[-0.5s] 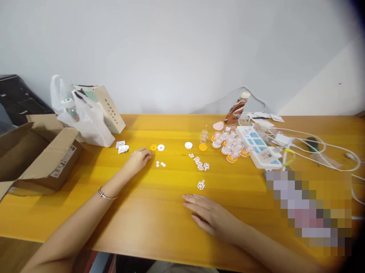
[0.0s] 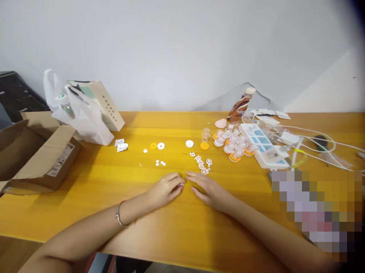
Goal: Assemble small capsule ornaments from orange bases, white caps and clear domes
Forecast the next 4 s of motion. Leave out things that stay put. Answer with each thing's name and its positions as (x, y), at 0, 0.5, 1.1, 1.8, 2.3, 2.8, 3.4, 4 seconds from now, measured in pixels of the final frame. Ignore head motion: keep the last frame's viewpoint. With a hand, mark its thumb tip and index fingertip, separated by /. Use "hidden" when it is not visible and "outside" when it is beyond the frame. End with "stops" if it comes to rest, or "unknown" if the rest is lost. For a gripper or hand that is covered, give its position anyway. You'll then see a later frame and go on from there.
orange round base: (153, 146) (153, 146) (153, 146) (153, 146) (168, 160) (181, 185) (179, 182) (179, 182)
left hand: (182, 186)/(187, 187) (141, 152)/(142, 151) (140, 160)/(140, 159) (149, 148)/(149, 143) (167, 164)/(169, 156) (181, 190)/(187, 181) (151, 165)/(155, 164) (141, 165)/(140, 165)

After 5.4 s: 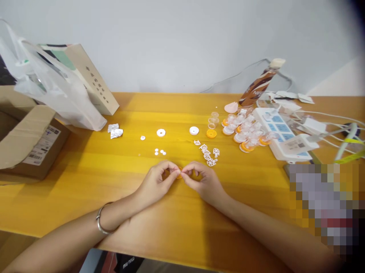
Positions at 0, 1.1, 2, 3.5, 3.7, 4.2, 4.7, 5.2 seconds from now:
orange round base: (179, 176) (180, 173) (183, 167) (184, 169) (183, 169) (183, 173) stops
tiny white gear: (156, 153) (156, 153) (156, 153) (159, 154) hidden hidden hidden (184, 170)
left hand: (178, 172)/(179, 174) (177, 174)/(179, 172) (175, 178)/(183, 168) (159, 152)/(157, 151) (156, 153)/(156, 153) (175, 172)/(183, 166) (176, 174)/(183, 168) (175, 176)/(183, 172)
right hand: (183, 174)/(182, 175) (183, 178)/(179, 169) (188, 171)/(183, 169) (184, 175)/(183, 167) (185, 174)/(183, 167) (184, 177)/(182, 169) (184, 178)/(183, 172) (184, 178)/(183, 168)

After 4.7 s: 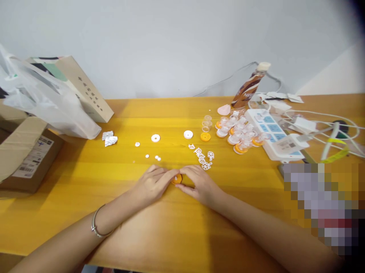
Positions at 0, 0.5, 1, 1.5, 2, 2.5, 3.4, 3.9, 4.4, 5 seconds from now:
white round cap: (188, 134) (188, 134) (188, 134) (188, 134) (188, 134) (188, 134) (188, 134) (188, 134) (188, 134) (171, 146)
tiny white gear: (147, 156) (147, 156) (160, 169) (174, 183) (174, 181) (176, 180) (177, 181) (176, 180) (178, 180) (180, 184)
left hand: (170, 180)/(177, 173) (170, 182)/(177, 178) (148, 158)/(149, 158) (174, 184)/(178, 184) (173, 182)/(178, 180) (169, 183)/(178, 179) (173, 179)/(177, 173) (173, 176)/(174, 172) (178, 145)/(183, 138) (167, 150)/(174, 138)
right hand: (179, 184)/(177, 178) (179, 184)/(177, 174) (183, 185)/(178, 173) (181, 184)/(177, 172) (181, 184)/(177, 173) (181, 183)/(178, 173) (181, 183)/(179, 171) stops

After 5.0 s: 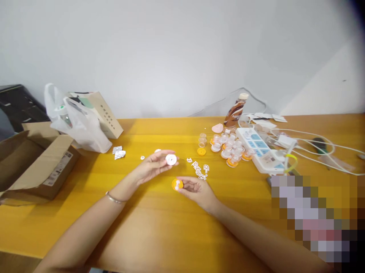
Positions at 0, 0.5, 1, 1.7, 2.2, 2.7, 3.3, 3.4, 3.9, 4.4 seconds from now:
white round cap: (171, 159) (168, 174) (174, 180) (176, 185) (176, 186) (178, 185) (176, 188) (176, 190) (176, 194) (177, 195)
white perforated plastic frame: (206, 168) (206, 168) (206, 168) (206, 168) (206, 168) (206, 168) (206, 168) (206, 168) (206, 167) (188, 169)
white perforated plastic frame: (198, 171) (198, 171) (198, 171) (198, 171) (198, 171) (198, 171) (198, 171) (198, 171) (198, 171) (189, 172)
white perforated plastic frame: (195, 165) (195, 165) (195, 165) (195, 165) (195, 165) (195, 165) (195, 165) (195, 165) (195, 165) (183, 167)
left hand: (167, 162)/(173, 152) (164, 173)/(166, 173) (173, 184)/(178, 172) (175, 191)/(181, 180) (176, 194)/(181, 183) (177, 196)/(182, 177) (176, 196)/(181, 186) (174, 196)/(181, 188) (177, 200)/(183, 180) (174, 180)/(178, 172)
right hand: (178, 192)/(176, 179) (179, 190)/(177, 177) (178, 190)/(176, 177) (178, 191)/(181, 184) (179, 190)/(182, 179) (182, 184)/(183, 178) (180, 191)/(182, 183) (189, 178)/(190, 177) (202, 168)/(203, 163) (187, 171)/(184, 168)

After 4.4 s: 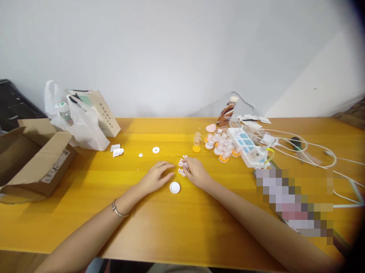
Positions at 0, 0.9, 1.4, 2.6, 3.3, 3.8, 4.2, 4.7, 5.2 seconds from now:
white perforated plastic frame: (185, 165) (186, 160) (179, 162) (176, 167) (176, 166) (176, 167) (192, 155) (190, 156) (188, 157)
white perforated plastic frame: (185, 166) (172, 167) (173, 163) (176, 167) (175, 167) (176, 167) (193, 155) (190, 156) (188, 158)
white perforated plastic frame: (181, 163) (178, 161) (178, 161) (178, 161) (178, 161) (178, 161) (178, 161) (178, 163) (171, 158)
left hand: (173, 174)/(176, 167) (173, 170)/(172, 171) (172, 164)/(174, 160) (177, 170)/(177, 164) (177, 169)/(177, 165) (176, 169)/(176, 164) (177, 163)/(181, 160) (177, 166)/(182, 164) (169, 159)/(172, 156)
right hand: (184, 167)/(181, 164) (188, 162)/(188, 158) (182, 168)/(183, 166) (179, 169)/(180, 170) (180, 168)/(179, 168) (177, 172)/(178, 169) (193, 160)/(193, 162) (191, 161)/(191, 162) (189, 162)/(189, 163)

